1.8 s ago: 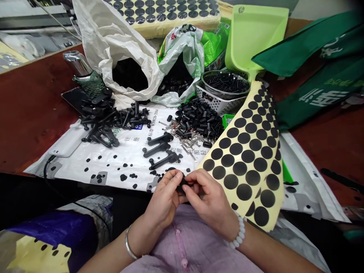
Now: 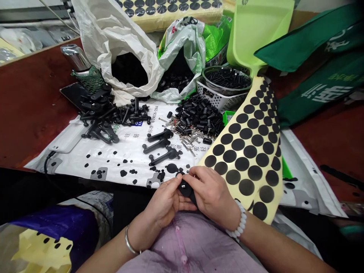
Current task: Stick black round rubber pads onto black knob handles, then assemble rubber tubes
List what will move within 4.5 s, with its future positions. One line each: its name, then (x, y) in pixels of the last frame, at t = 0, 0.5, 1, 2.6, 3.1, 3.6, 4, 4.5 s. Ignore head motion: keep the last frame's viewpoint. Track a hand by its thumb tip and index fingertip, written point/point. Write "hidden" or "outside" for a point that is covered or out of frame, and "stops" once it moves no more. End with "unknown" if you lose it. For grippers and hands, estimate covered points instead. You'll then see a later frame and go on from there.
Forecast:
black knob handle: (189, 193) (170, 192) (143, 166) outside hidden hidden hidden hidden
bunch of black knob handles: (160, 146) (160, 146) (160, 146) outside outside hidden hidden hidden
yellow sheet of black round pads: (249, 145) (249, 145) (249, 145) hidden hidden (240, 134) (256, 136) (263, 133)
left hand: (184, 176)/(190, 180) (172, 163)/(183, 175) (158, 164)/(157, 160) outside outside (128, 222)/(128, 204) (218, 167)/(213, 155) (224, 167)/(219, 167)
right hand: (193, 181)/(181, 180) (228, 165)/(219, 154) (212, 166)/(210, 157) unknown

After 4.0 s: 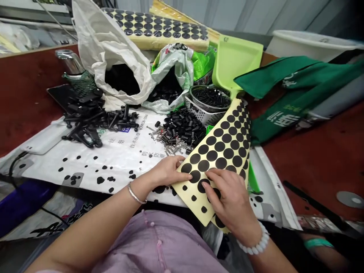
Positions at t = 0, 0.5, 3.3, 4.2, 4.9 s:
black knob handle: hidden hidden (141, 175) (137, 164) (148, 167)
black round rubber pad: (195, 176) (191, 174) (180, 175) (181, 170) (177, 168)
left hand: (193, 178)/(191, 166) (197, 178)/(194, 178) (147, 166)/(150, 160) (136, 163)/(139, 157) (152, 165)/(153, 154)
right hand: (207, 182)/(205, 173) (200, 174)/(197, 168) (182, 178)/(182, 179) (184, 171)/(184, 171) (182, 163)/(179, 166)

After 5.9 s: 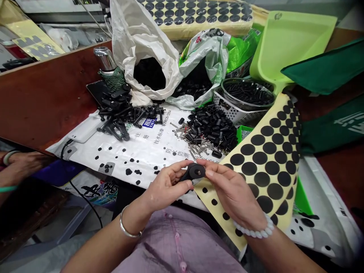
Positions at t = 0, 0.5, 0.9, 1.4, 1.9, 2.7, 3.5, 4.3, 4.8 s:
black knob handle: (189, 174) (189, 174) (189, 174) (187, 174) (189, 177) (188, 178) (189, 178) (189, 180) (187, 182)
black round rubber pad: (197, 171) (195, 171) (194, 171) (192, 172) (196, 174) (194, 175) (193, 174) (192, 178) (192, 181)
left hand: (196, 185)/(195, 163) (194, 175)/(193, 162) (192, 175)/(194, 164) (193, 180)/(190, 162) (194, 184)/(195, 166) (193, 186)/(194, 167) (192, 177)/(192, 167) (193, 180)/(194, 171) (198, 185)/(199, 175)
right hand: (206, 169)/(206, 176) (204, 170)/(204, 177) (202, 169)/(201, 176) (206, 179)/(204, 184) (206, 170)/(202, 175) (202, 172)/(203, 179) (204, 173)/(203, 175) (197, 171)/(197, 176) (259, 190)/(254, 184)

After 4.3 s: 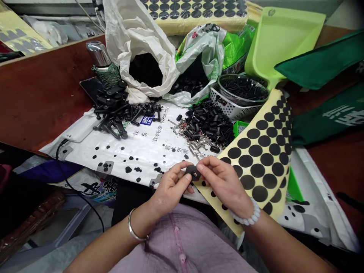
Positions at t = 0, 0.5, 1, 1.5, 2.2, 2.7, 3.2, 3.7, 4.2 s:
yellow sheet of black round pads: (259, 150) (259, 150) (259, 150) (270, 157) (270, 155) (264, 156) (263, 158) (268, 161) (260, 156)
black knob handle: (189, 174) (192, 177) (208, 199) (162, 157) stops
black round rubber pad: hidden (252, 194) (252, 194) (252, 194) (252, 194) (236, 187) (238, 188) (245, 194) (241, 222)
left hand: (194, 174)/(194, 166) (199, 178)/(199, 169) (226, 197)/(220, 205) (198, 156)/(191, 146) (228, 175)/(221, 170) (225, 174)/(217, 171) (221, 174)/(215, 170) stops
right hand: (198, 165)/(197, 171) (257, 180)/(253, 175) (240, 191)/(238, 182) (231, 184)/(230, 173) (234, 182)/(228, 175) (234, 180)/(235, 173) (235, 180)/(231, 178) (239, 181)/(232, 184) (240, 216)/(232, 216)

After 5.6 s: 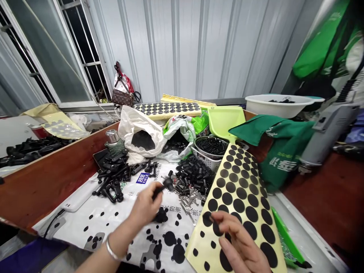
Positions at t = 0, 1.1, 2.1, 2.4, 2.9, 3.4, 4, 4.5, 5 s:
black knob handle: (162, 189) (189, 240) (192, 246) (191, 245) (190, 244) (188, 243) (188, 243) (191, 246) (149, 211)
black round rubber pad: (215, 221) (208, 237) (202, 240) (201, 239) (199, 239) (195, 239) (197, 238) (196, 244) hidden
left hand: (161, 193)/(163, 189) (200, 252)/(195, 224) (199, 257)/(198, 229) (200, 248)/(199, 229) (197, 245)/(197, 230) (191, 242)/(194, 230) (193, 244)/(194, 227) (194, 243)/(195, 234) (156, 212)/(153, 200)
right hand: (222, 236)/(219, 229) (217, 233)/(211, 230) (209, 237)/(209, 246) (208, 237)/(208, 246) (205, 235)/(207, 245) (205, 236)/(204, 244) (206, 235)/(205, 241) (198, 238)/(193, 236) (221, 250)/(212, 230)

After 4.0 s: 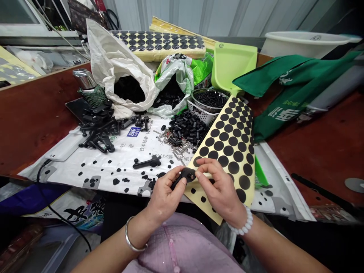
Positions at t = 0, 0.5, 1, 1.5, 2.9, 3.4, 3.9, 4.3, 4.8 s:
black knob handle: (181, 178) (183, 180) (142, 158) (134, 155) stops
black knob handle: hidden hidden hidden hidden hidden hidden (111, 131) (121, 133) (166, 163)
black round rubber pad: (211, 188) (211, 188) (211, 188) (211, 188) (196, 207) (198, 203) (201, 199) (203, 195) (193, 182)
left hand: (185, 178)/(187, 167) (187, 177)/(187, 171) (150, 157)/(146, 148) (204, 208)/(198, 222) (204, 195)/(206, 208) (122, 146)/(121, 148) (120, 142)/(109, 132) (132, 136)/(122, 125) (167, 158)/(166, 145)
right hand: (198, 171)/(197, 175) (192, 173)/(186, 172) (212, 180)/(205, 167) (235, 190)/(229, 183) (208, 212)/(202, 214) unknown

